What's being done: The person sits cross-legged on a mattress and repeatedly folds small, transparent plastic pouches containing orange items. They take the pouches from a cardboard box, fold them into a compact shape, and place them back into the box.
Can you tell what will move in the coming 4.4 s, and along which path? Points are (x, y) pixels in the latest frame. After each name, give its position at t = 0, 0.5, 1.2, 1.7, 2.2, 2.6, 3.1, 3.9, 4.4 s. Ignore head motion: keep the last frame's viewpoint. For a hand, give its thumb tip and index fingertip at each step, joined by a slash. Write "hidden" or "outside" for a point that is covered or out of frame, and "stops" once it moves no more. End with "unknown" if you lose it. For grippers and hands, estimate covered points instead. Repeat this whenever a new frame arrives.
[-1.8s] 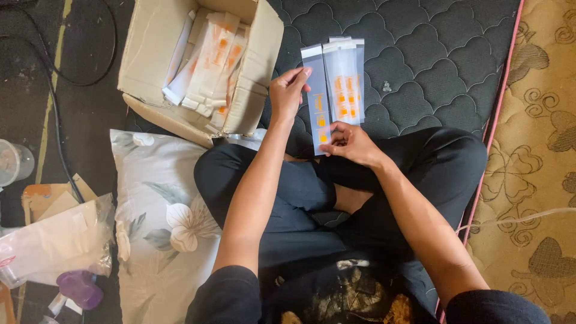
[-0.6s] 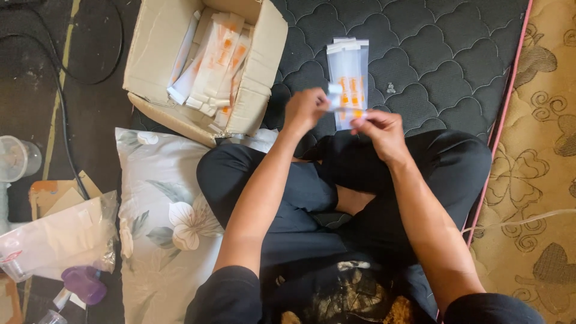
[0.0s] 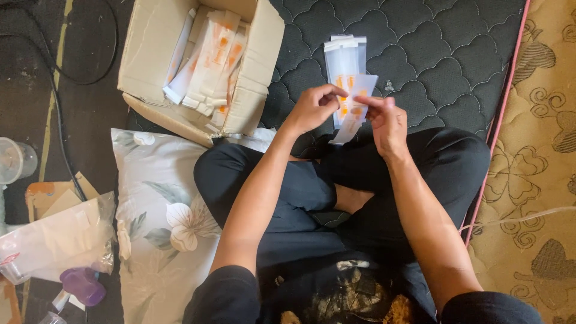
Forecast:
clear plastic pouch with orange print: (353, 110) (330, 112) (321, 116) (321, 117) (330, 97) (379, 104) (382, 101) (361, 91) (361, 92)
left hand: (336, 106)/(345, 98) (322, 78)/(321, 83) (316, 73)/(316, 75) (317, 73)/(316, 76) (297, 70)/(298, 67) (342, 101)/(341, 98) (331, 98)/(330, 95) (311, 87)/(312, 88) (308, 88)/(311, 84)
right hand: (391, 98)/(360, 97) (337, 125)/(330, 123) (328, 149)/(321, 149) (327, 150)/(321, 151) (348, 121)/(359, 101) (362, 105)/(359, 113) (373, 95)/(369, 99) (391, 90)/(389, 89) (388, 91)/(386, 91)

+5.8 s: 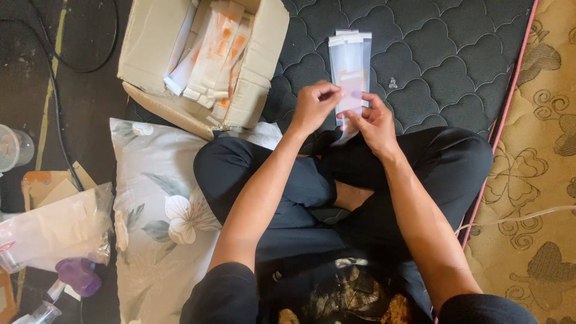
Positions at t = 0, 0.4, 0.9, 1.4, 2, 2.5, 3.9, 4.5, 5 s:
clear plastic pouch with orange print: (349, 110) (330, 104) (327, 104) (328, 104) (327, 105) (341, 74) (352, 81) (347, 81) (346, 82)
left hand: (342, 95)/(344, 94) (320, 75)/(318, 72) (319, 75)/(316, 71) (318, 75)/(316, 71) (319, 75)/(316, 71) (308, 69)/(308, 68) (309, 82)/(312, 80) (304, 79)/(305, 76) (305, 80)/(306, 77)
right hand: (348, 112)/(355, 93) (328, 141)/(326, 125) (324, 155)/(320, 144) (324, 154)/(320, 146) (323, 155)/(320, 148) (381, 97)/(371, 95) (397, 88)/(397, 87) stops

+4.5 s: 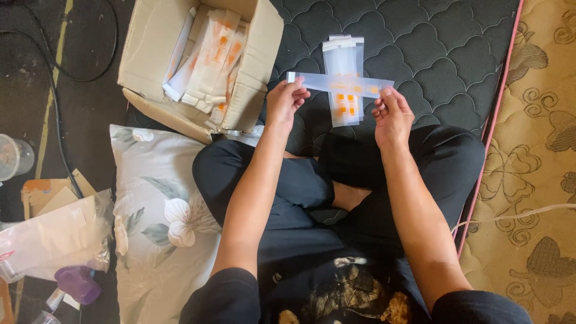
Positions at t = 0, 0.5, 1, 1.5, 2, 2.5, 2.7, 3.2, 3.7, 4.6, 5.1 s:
clear plastic pouch with orange print: (341, 85) (341, 85) (356, 110) (345, 112) (328, 115) (326, 109) (326, 109) (324, 109) (323, 109) (348, 116) (340, 104)
left hand: (299, 84)/(300, 80) (300, 84)/(301, 81) (328, 125)/(326, 109) (341, 107)/(339, 107) (322, 75)/(318, 76) (322, 67)/(319, 71) (322, 66)/(319, 69) (317, 68)/(316, 71) (317, 67)/(317, 70) (334, 122)/(333, 118) (336, 85)/(337, 88)
right hand: (388, 91)/(389, 87) (388, 91)/(388, 87) (378, 94)/(380, 90) (350, 111)/(354, 101) (329, 137)/(332, 127) (328, 143)/(329, 136) (330, 142)/(331, 136) (328, 143)/(328, 135) (327, 142)/(326, 135) (359, 108)/(354, 110) (350, 107)/(340, 104)

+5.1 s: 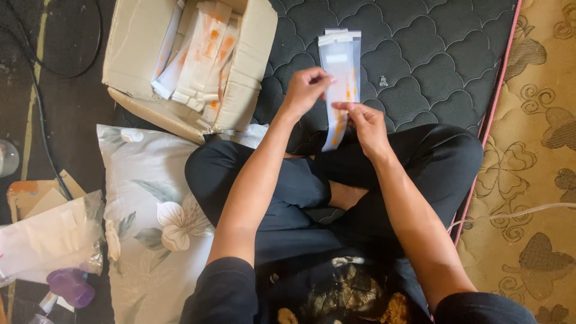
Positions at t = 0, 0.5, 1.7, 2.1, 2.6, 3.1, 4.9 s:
clear plastic pouch with orange print: (337, 101) (316, 90) (314, 91) (336, 82) (341, 76) (350, 73) (350, 73)
left hand: (333, 82)/(334, 85) (311, 62)/(313, 64) (310, 61)/(311, 62) (325, 60)/(326, 63) (334, 57)/(331, 54) (315, 46)/(311, 49) (189, 20)/(181, 17)
right hand: (348, 104)/(337, 101) (329, 129)/(323, 133) (325, 139)/(321, 144) (342, 119)/(350, 127) (340, 122)/(359, 115) (326, 111)/(328, 108) (199, 16)/(204, 21)

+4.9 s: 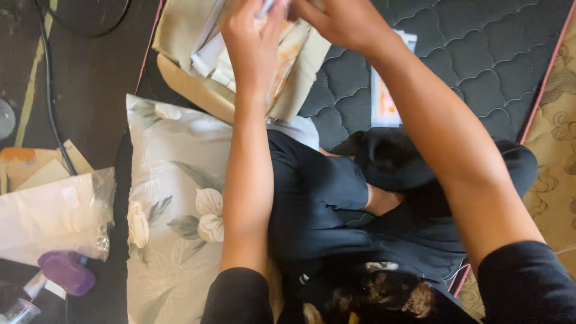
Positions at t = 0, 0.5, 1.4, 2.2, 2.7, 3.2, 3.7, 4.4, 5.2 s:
clear plastic pouch with orange print: (270, 7) (426, 94) (410, 92) (410, 93) (433, 111) (427, 110) (387, 115) (376, 118) (378, 119)
left hand: (284, 5)/(274, 0) (394, 77)/(392, 74) (374, 85)/(374, 84) (373, 86)/(374, 83) (379, 132)/(377, 128) (425, 110)/(424, 109) (392, 74)/(391, 71) (379, 77)/(376, 74) (380, 77)/(380, 74)
right hand: (296, 3)/(294, 9) (445, 103)/(441, 97) (456, 97)/(456, 94) (453, 98)/(455, 95) (469, 94)/(475, 91) (425, 108)/(434, 89) (383, 146)/(388, 117) (370, 159)/(368, 147) (369, 158)/(369, 152)

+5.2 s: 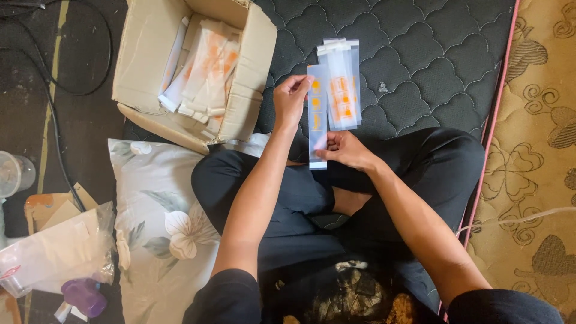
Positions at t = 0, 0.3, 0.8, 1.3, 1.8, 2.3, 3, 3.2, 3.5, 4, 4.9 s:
clear plastic pouch with orange print: (318, 117) (317, 117) (310, 98) (369, 104) (376, 102) (356, 97) (354, 94) (355, 94) (355, 94) (368, 99) (325, 108)
left hand: (311, 79)/(312, 77) (311, 80)/(312, 77) (287, 71)/(287, 68) (338, 107)/(333, 104) (327, 105)/(331, 102) (302, 92)/(308, 89) (302, 87)/(306, 82) (303, 88)/(307, 82) (304, 89)/(307, 83) (309, 111)/(315, 113) (314, 84)/(314, 81)
right hand: (316, 155)/(317, 149) (315, 156)/(316, 149) (330, 130)/(334, 127) (368, 101)/(362, 102) (364, 103)/(368, 106) (382, 98)/(385, 98) (382, 96)/(384, 97) (382, 95)/(386, 96) (383, 95)/(386, 96) (391, 91)/(392, 92) (328, 139)/(331, 131)

